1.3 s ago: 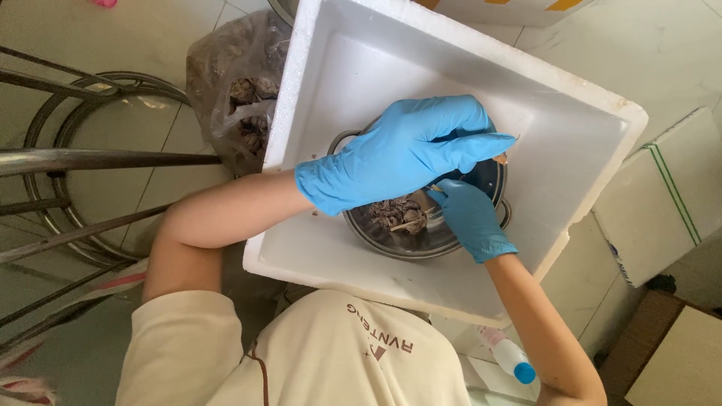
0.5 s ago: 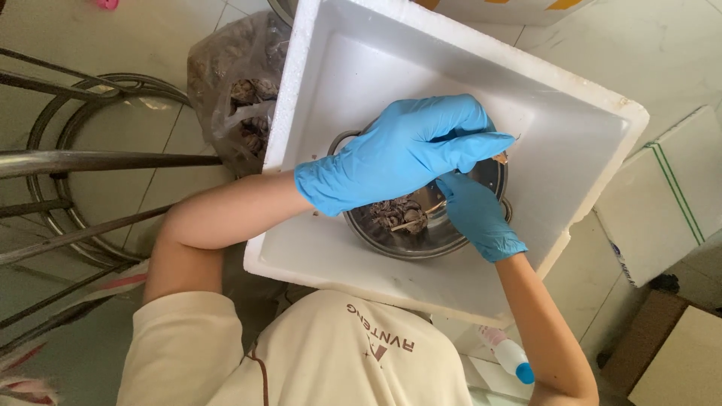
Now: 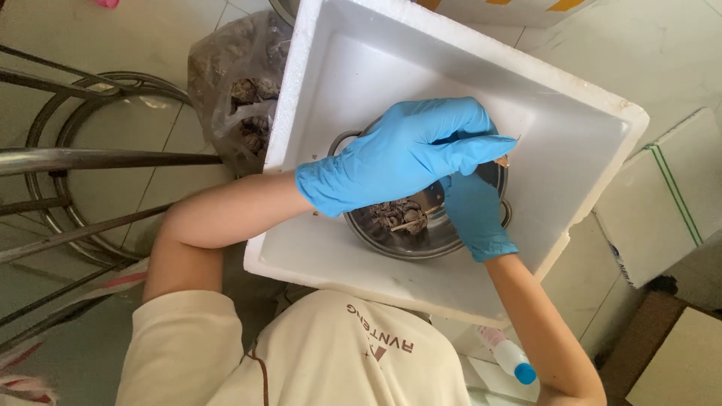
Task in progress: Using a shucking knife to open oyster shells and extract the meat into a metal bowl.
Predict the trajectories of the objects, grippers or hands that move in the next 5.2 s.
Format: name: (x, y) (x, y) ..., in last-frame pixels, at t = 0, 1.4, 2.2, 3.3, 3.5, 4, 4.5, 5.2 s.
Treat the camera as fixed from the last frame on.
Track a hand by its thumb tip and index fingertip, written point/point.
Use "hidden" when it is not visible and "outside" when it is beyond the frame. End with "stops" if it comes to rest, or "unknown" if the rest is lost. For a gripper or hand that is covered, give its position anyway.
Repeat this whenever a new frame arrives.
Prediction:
right hand: (445, 175)/(451, 181) (442, 191)/(440, 194) (440, 185)/(442, 190) (430, 187)/(432, 182) (426, 182)/(428, 177) (421, 182)/(423, 174) (419, 182)/(421, 172) (428, 181)/(431, 168)

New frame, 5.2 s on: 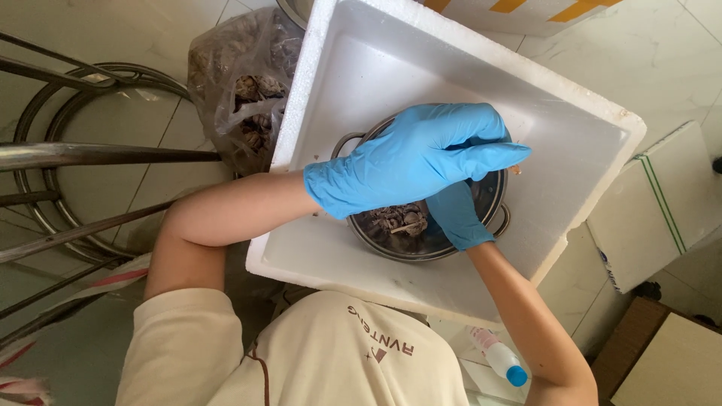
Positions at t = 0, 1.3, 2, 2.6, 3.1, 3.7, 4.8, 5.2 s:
small knife with wooden handle: hidden hidden hidden hidden hidden hidden (546, 197) (518, 198)
right hand: (426, 184)/(430, 171) (442, 185)/(446, 182) (446, 178)/(449, 181) (458, 174)/(457, 182) (472, 176)/(507, 162) (448, 179)/(477, 166) (542, 197)/(572, 149) (520, 207)/(547, 155)

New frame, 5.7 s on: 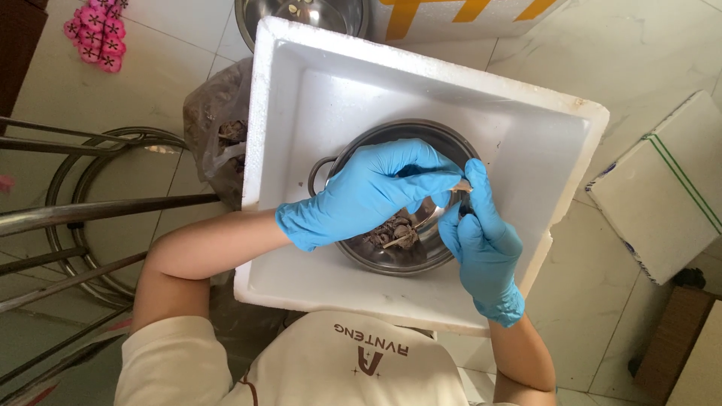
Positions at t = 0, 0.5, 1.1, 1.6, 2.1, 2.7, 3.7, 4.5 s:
small knife with wooden handle: (465, 211) (462, 222) (466, 229) (469, 230) (468, 230) (467, 228) (475, 227) (468, 215)
left hand: (454, 179)/(457, 182) (458, 191)/(462, 187) (460, 195)/(459, 199) (464, 194)/(463, 201) (456, 189)/(456, 196) (460, 193)/(456, 198) (464, 192)/(464, 198) (458, 192)/(464, 168)
right hand: (464, 216)/(475, 176) (471, 224)/(476, 182) (476, 229)/(471, 183) (476, 231)/(477, 183) (476, 233)/(477, 184) (474, 224)/(475, 186) (492, 219)/(459, 177) (484, 202)/(471, 169)

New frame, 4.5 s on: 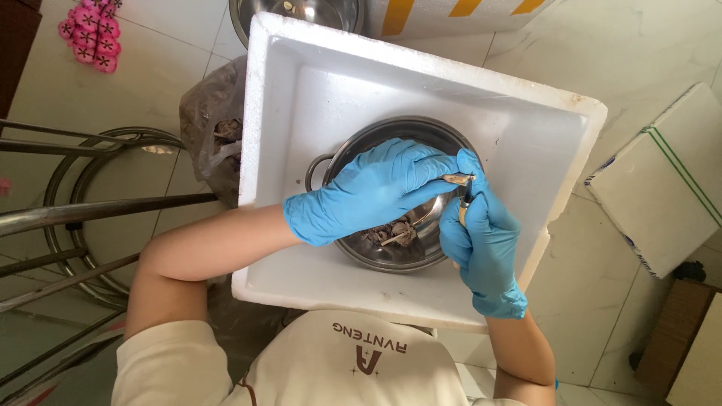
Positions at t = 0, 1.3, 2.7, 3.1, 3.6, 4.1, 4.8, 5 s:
garlic clove: (457, 179) (463, 164) (465, 186) (464, 186) (468, 191) (462, 177) (464, 203) (464, 203)
small knife with wooden handle: (464, 211) (470, 216) (461, 222) (462, 224) (463, 227) (458, 215) (462, 237) (461, 238)
left hand: (453, 187)/(458, 163) (463, 174)/(467, 175) (453, 179)/(462, 195) (447, 183)/(468, 182) (452, 189)/(466, 188) (460, 190)/(460, 177) (454, 213)/(467, 195) (457, 214)/(464, 196)
right hand: (479, 197)/(466, 164) (489, 202)/(456, 202) (480, 212)/(466, 175) (479, 212)/(454, 190) (480, 206)/(446, 206) (481, 202)/(443, 222) (483, 211)/(458, 253) (486, 205)/(461, 248)

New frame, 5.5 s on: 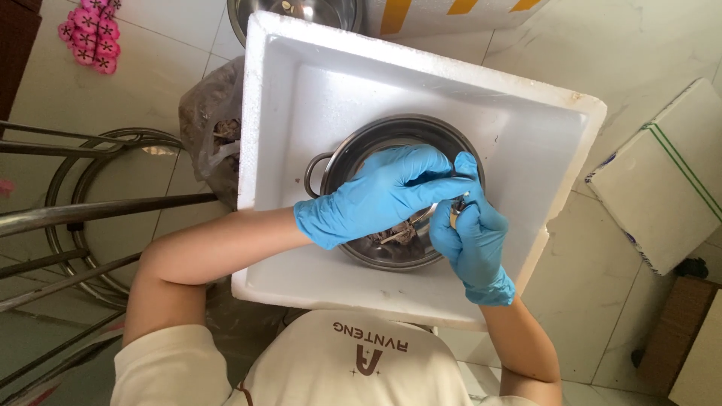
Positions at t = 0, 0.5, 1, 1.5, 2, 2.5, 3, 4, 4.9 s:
garlic clove: (461, 180) (465, 175) (475, 185) (477, 183) (459, 161) (457, 154) (461, 160) (466, 162) (462, 158)
small knife with wooden handle: (456, 214) (459, 214) (465, 222) (469, 218) (460, 206) (451, 196) (452, 194) (444, 211) (447, 210)
left hand: (459, 190)/(455, 183) (448, 178)/(449, 182) (458, 193)/(467, 180) (454, 185)/(464, 180) (448, 161)/(453, 164) (452, 153)/(455, 161) (447, 174)/(464, 159) (450, 179)/(469, 159) (442, 172)/(453, 163)
right hand: (488, 193)/(465, 239) (487, 198)/(460, 240) (494, 214)/(462, 251) (511, 201)/(475, 243) (437, 187)/(434, 162) (455, 201)/(475, 153) (449, 201)/(466, 170) (458, 201)/(465, 161) (467, 188)/(447, 240)

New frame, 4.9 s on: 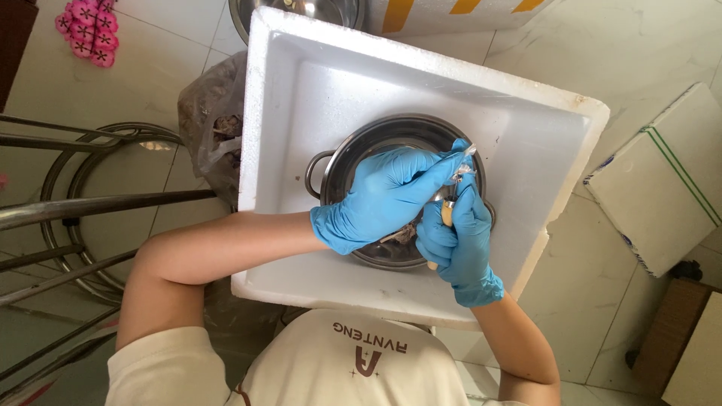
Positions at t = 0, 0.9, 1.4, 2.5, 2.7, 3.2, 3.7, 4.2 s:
garlic clove: (465, 157) (460, 166) (461, 166) (464, 167) (466, 168) (469, 169) (470, 168) (464, 172)
small knife with wooden handle: (448, 209) (447, 208) (450, 208) (446, 195) (457, 198) (466, 200) (477, 199) (461, 199)
left hand: (445, 171)/(455, 162) (434, 163)/(442, 177) (452, 153)/(453, 171) (458, 172)/(460, 176) (451, 168)/(460, 174) (441, 168)/(461, 173) (455, 165)/(459, 168) (456, 168)/(462, 163)
right hand: (468, 187)/(448, 239) (462, 186)/(448, 202) (469, 182)/(455, 232) (451, 188)/(465, 165) (459, 187)/(462, 160) (486, 177)/(464, 222) (478, 181)/(465, 213) (463, 182)/(446, 186)

